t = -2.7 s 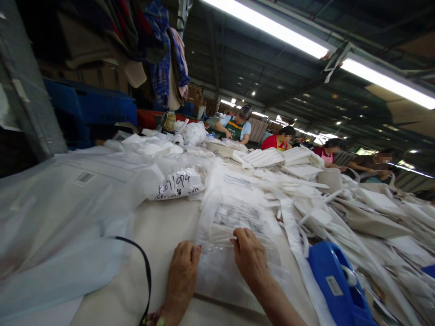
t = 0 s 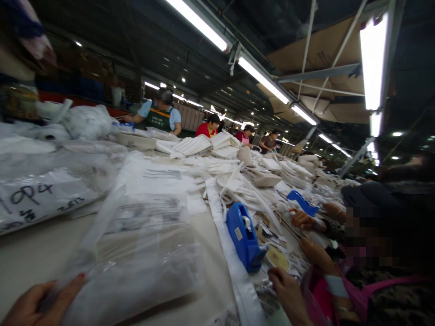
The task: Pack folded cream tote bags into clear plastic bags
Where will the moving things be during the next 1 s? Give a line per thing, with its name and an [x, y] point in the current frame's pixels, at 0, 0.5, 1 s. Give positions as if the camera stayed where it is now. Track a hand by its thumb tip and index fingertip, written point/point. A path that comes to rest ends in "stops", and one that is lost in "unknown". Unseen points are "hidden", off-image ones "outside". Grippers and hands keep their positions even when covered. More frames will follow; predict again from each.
strip of clear tape: [267, 265] [103, 264] [97, 265]
right hand: [267, 271]/[270, 274] [117, 267]/[116, 276] [112, 266]/[123, 231]

